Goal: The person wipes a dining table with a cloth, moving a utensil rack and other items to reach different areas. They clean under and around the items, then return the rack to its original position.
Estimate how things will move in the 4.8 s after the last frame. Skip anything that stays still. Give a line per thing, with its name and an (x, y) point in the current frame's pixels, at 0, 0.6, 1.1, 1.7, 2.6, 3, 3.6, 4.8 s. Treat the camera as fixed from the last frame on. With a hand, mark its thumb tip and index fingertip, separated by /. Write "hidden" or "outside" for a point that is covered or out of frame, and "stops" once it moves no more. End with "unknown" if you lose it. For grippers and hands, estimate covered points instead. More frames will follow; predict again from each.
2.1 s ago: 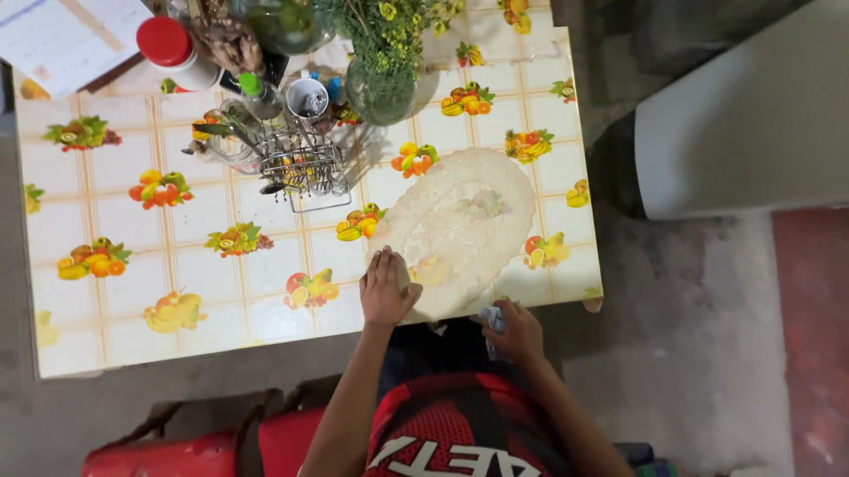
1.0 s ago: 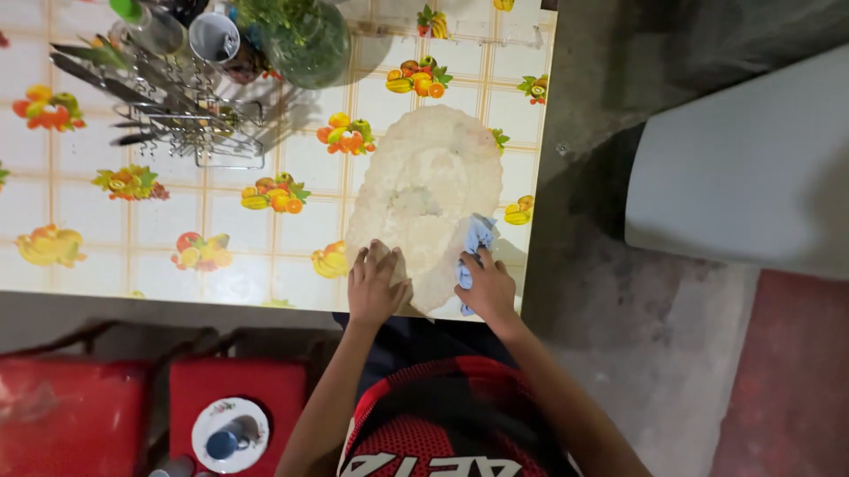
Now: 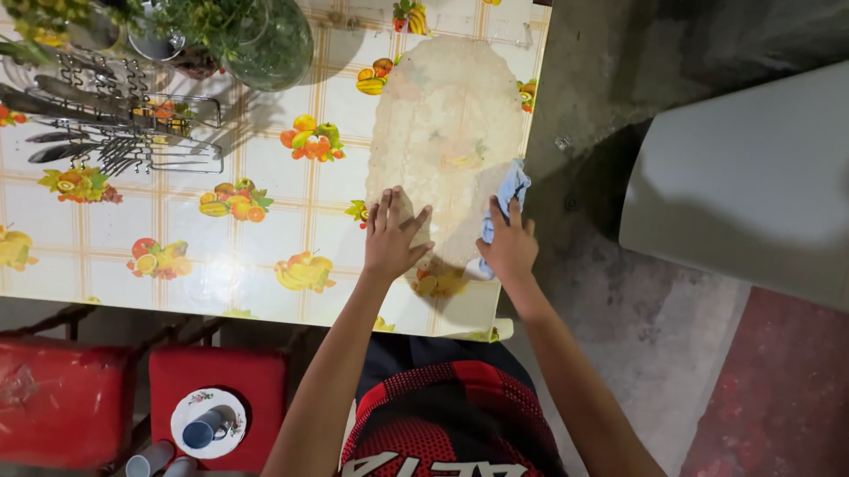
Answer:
light blue cloth: (507, 201) (519, 149) (470, 258) (316, 420) outside (343, 454) (337, 465) (326, 427)
cream oval lace placemat: (444, 156) (456, 104) stops
left hand: (431, 244)/(429, 207) (443, 201)/(441, 159) (456, 299)/(439, 228) (325, 443)/(297, 409) outside (344, 472)/(347, 471) (342, 470)/outside outside
right hand: (480, 242)/(492, 199) (493, 192)/(505, 148) (464, 265)/(467, 239) (331, 439)/(322, 392) (308, 473)/(314, 471) (336, 451)/(339, 448) (330, 465)/(332, 457) (319, 422)/(320, 418)

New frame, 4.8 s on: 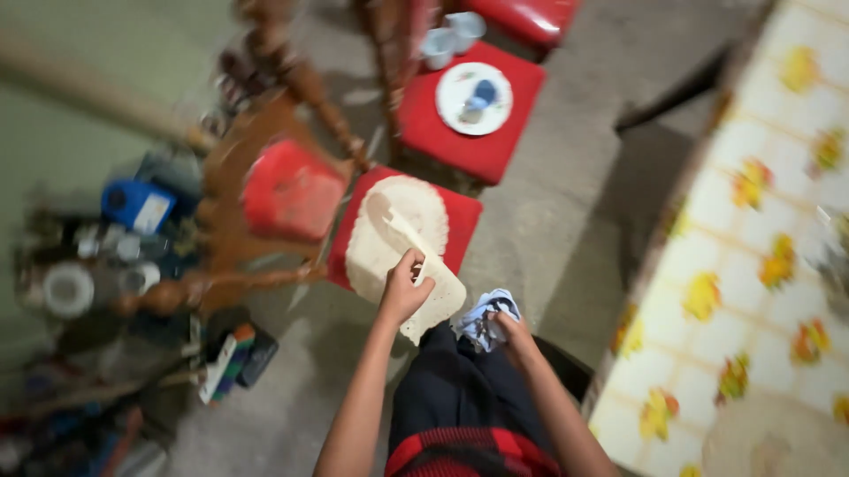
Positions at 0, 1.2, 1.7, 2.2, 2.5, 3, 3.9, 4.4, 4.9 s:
light blue cloth: (484, 319) (724, 379) (669, 340) (580, 252) (578, 273) (604, 228) (678, 193) (736, 106) (719, 64)
cream oval lace placemat: (414, 265) (683, 279) (694, 202) (667, 183) (646, 199) (676, 159) (672, 179) stops
left hand: (428, 277)/(421, 266) (590, 244)/(622, 212) (689, 36)/(731, 4) (609, 123)/(631, 96) (619, 116)/(626, 86) (630, 138)/(679, 129) (642, 66)/(681, 72) (649, 59)/(696, 49) (647, 61)/(703, 47)
right hand: (493, 314)/(489, 309) (763, 395)/(725, 329) (684, 346)/(688, 313) (608, 252)/(599, 245) (605, 273)/(594, 268) (626, 228)/(614, 224) (645, 178)/(696, 193) (719, 122)/(744, 104) (705, 63)/(716, 59)

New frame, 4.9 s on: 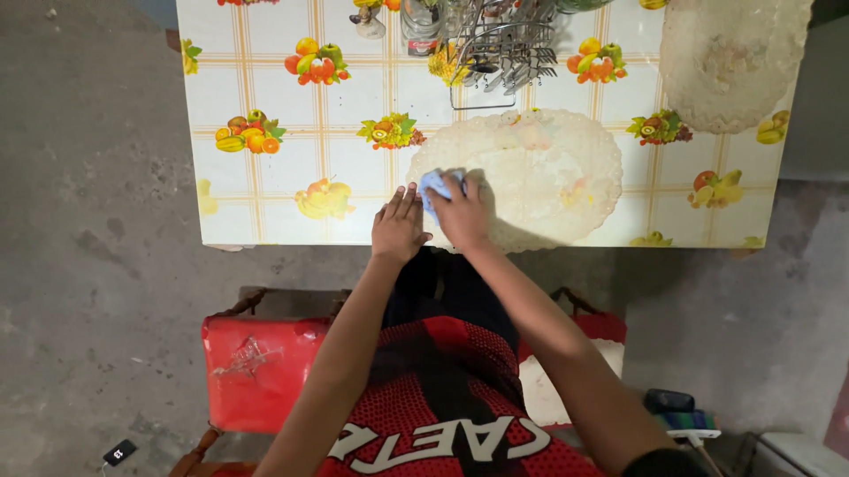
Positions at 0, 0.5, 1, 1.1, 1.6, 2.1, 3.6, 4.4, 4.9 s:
light blue cloth: (438, 187) (548, 155) (504, 150) (515, 143) (479, 153) (526, 184) (545, 177) (561, 182) (507, 201)
cream oval lace placemat: (515, 182) (515, 182) (515, 182) (515, 182) (515, 182) (496, 207) (472, 202) stops
left hand: (430, 239)/(418, 194) (429, 238)/(421, 194) (430, 238)/(420, 195) (430, 238)/(421, 195) (429, 237)/(421, 198) (425, 243)/(402, 207) (455, 239)/(457, 178) stops
right hand: (437, 198)/(434, 190) (524, 162)/(537, 147) (495, 166)/(490, 151) (502, 158)/(499, 143) (470, 170)/(463, 157) (510, 210)/(517, 180) (531, 195)/(543, 171) (551, 193)/(563, 170) (505, 215)/(507, 194)

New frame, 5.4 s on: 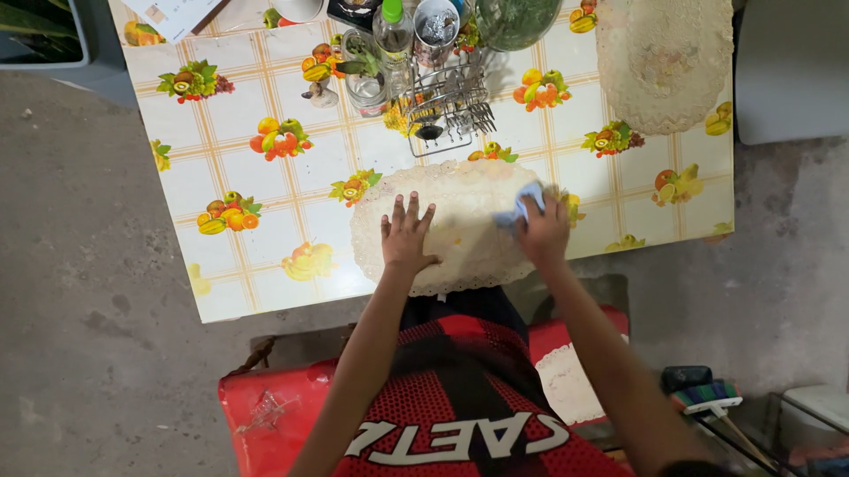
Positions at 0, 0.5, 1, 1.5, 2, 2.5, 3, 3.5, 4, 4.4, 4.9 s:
light blue cloth: (523, 204) (452, 197) (497, 213) (444, 226) (459, 185) (390, 196) (369, 247) (498, 251) (366, 220) (434, 218) (354, 237)
left hand: (442, 264)/(433, 204) (443, 263)/(432, 202) (435, 257)/(436, 197) (405, 252)/(377, 207) (403, 261)/(381, 211) (340, 239)/(340, 227) (333, 256)/(343, 228) (339, 259)/(342, 227) (344, 253)/(339, 226) (339, 260)/(343, 226) (344, 251)/(342, 228)
right hand: (520, 218)/(523, 196) (459, 207)/(449, 191) (489, 235)/(493, 210) (450, 243)/(442, 222) (458, 202)/(460, 177) (397, 201)/(392, 185) (377, 262)/(370, 254) (491, 250)/(497, 242) (379, 254)/(359, 221) (436, 232)/(436, 208) (362, 257)/(357, 256)

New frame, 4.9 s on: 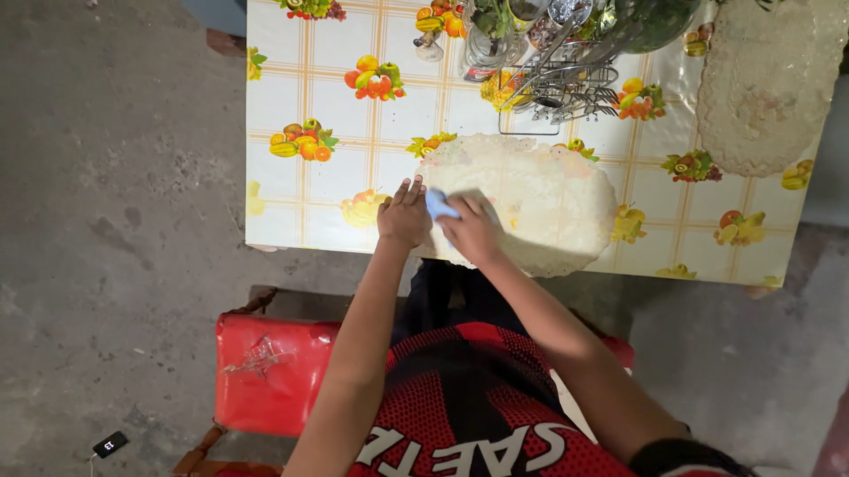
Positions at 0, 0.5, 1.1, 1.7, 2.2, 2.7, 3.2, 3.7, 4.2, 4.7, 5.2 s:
light blue cloth: (440, 204) (537, 186) (514, 199) (457, 194) (519, 190) (447, 212) (505, 215) (484, 243) (523, 259) (553, 206) (431, 209)
left hand: (422, 216)/(422, 193) (416, 222)/(424, 188) (416, 218)/(421, 189) (426, 212)/(421, 190) (417, 239)/(415, 203) (415, 233)/(418, 201) (444, 238)/(421, 193) (491, 239)/(481, 223) (532, 268)/(534, 240) (417, 228)/(420, 204) (400, 227)/(416, 209)
right hand: (443, 226)/(439, 223) (521, 201)/(533, 180) (511, 222)/(505, 198) (463, 227)/(452, 190) (500, 207)/(525, 175) (452, 236)/(442, 213) (514, 195)/(511, 192) (512, 231)/(491, 236) (526, 241)/(519, 225) (540, 226)/(553, 203) (426, 231)/(429, 210)

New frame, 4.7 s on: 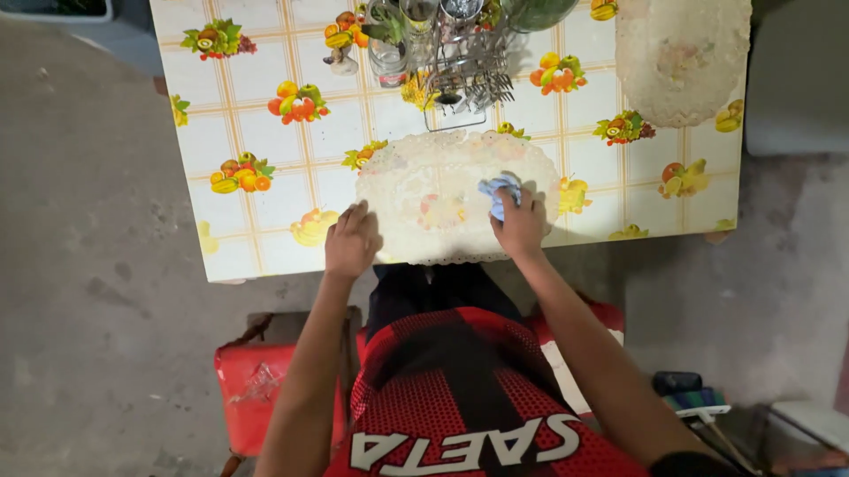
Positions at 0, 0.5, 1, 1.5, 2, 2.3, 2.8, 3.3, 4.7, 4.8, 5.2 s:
light blue cloth: (500, 193) (386, 218) (409, 166) (472, 139) (380, 178) (490, 180) (544, 253) (572, 257) (654, 311) (647, 308) (628, 298)
cream oval lace placemat: (458, 197) (458, 197) (458, 197) (458, 197) (458, 197) (458, 197) (458, 197) (478, 203) (467, 214) (467, 214) (489, 200)
left hand: (373, 239)/(371, 215) (358, 241)/(370, 221) (360, 240)/(372, 218) (357, 239)/(372, 217) (353, 239)/(366, 218) (347, 245)/(363, 217) (437, 285)/(444, 241) (465, 261)/(466, 252) (411, 156)/(411, 137) (425, 176)/(425, 159) (484, 229)/(475, 183)
right hand: (492, 215)/(499, 191) (386, 240)/(384, 219) (404, 185)/(407, 163) (466, 156)/(468, 143) (380, 203)/(377, 188) (487, 199)/(489, 182) (541, 250)/(555, 246) (559, 263)/(580, 229) (648, 298)/(664, 282) (642, 297)/(658, 280) (623, 290)/(638, 272)

